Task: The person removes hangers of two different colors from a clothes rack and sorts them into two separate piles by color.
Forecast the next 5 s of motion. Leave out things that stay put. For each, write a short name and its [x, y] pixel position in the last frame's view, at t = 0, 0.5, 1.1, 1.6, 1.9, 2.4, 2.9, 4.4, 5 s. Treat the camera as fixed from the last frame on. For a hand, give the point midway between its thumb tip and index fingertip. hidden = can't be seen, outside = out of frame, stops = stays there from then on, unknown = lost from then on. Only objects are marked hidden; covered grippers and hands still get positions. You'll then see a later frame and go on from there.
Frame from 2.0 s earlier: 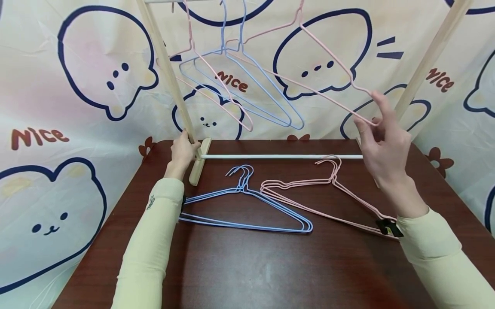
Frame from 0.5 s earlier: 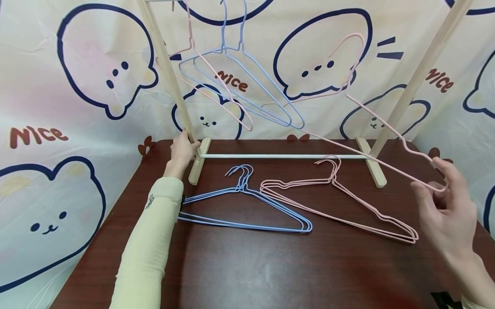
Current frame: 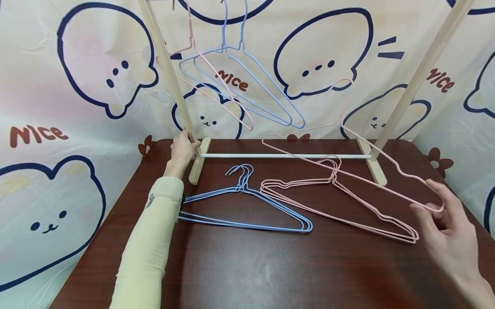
pink wire hanger: [345, 148] [343, 169] [343, 180] [338, 197] [335, 198] [332, 199] stops
right hand: [417, 195] [414, 208] [411, 214] [406, 226] [400, 237] [389, 232] [364, 206] [313, 138] [295, 121]

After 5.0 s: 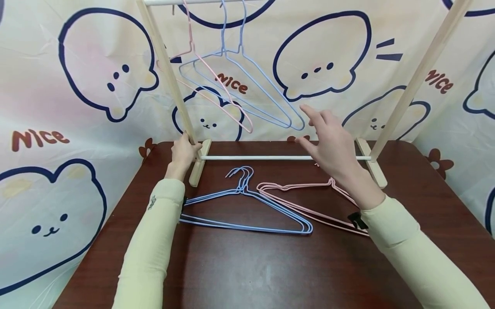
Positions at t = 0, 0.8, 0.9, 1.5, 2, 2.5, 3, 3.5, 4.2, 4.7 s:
blue wire hanger: [247, 79] [246, 79] [247, 78] [251, 76] [265, 65] [285, 81] [290, 104] [284, 133] [255, 180] [244, 201]
right hand: [294, 123] [285, 117] [286, 116] [301, 109] [320, 111] [338, 128] [341, 147] [333, 166] [309, 198] [293, 211]

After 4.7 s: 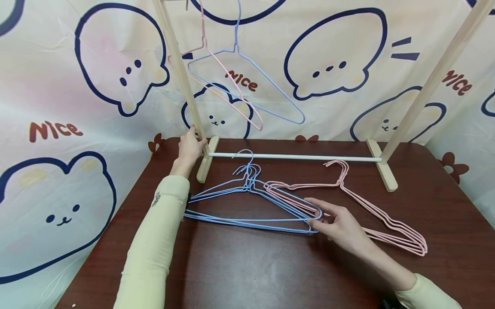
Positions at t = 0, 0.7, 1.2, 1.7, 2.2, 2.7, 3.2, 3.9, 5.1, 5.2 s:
blue wire hanger: [251, 199] [251, 208] stops
right hand: [301, 210] [303, 222] [305, 217] [304, 200] [304, 163] [300, 139] [292, 121] [285, 116] [297, 112] [300, 113]

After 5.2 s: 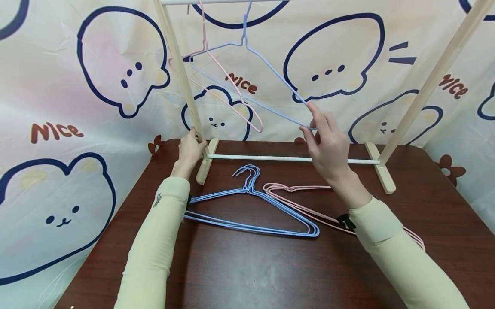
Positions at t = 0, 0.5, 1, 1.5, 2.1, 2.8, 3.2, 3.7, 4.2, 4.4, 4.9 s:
blue wire hanger: [247, 74] [261, 88] [280, 103] [289, 133] [263, 178] [252, 198] [252, 205] [251, 209] stops
right hand: [300, 115] [315, 131] [333, 148] [337, 170] [315, 198] [302, 211] [305, 218] [305, 220] [294, 196] [288, 185] [273, 159]

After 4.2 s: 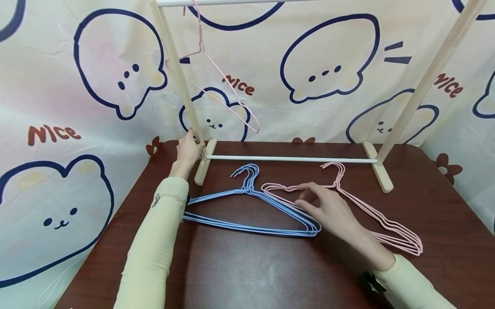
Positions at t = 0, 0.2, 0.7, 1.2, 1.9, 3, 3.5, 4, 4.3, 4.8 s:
pink wire hanger: [210, 79] [210, 79] [210, 79] [210, 79] [210, 79] [211, 74] [210, 75] [215, 65] [220, 54] [248, 54]
right hand: [292, 196] [285, 184] [270, 159] [258, 140] [247, 124] [263, 111] [259, 111] [266, 107] [279, 102] [312, 107]

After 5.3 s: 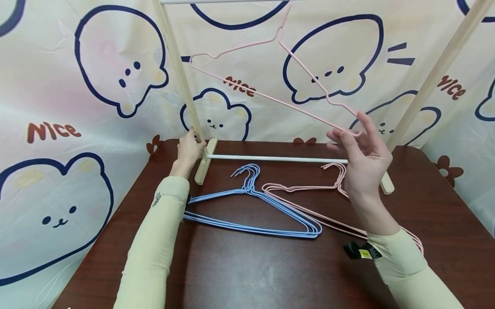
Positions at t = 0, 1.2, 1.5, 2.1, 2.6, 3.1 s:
pink wire hanger: [276, 70] [325, 154] [337, 170] [343, 191] [343, 203] [343, 205]
right hand: [345, 122] [404, 188] [414, 203] [418, 227] [415, 235] [412, 238]

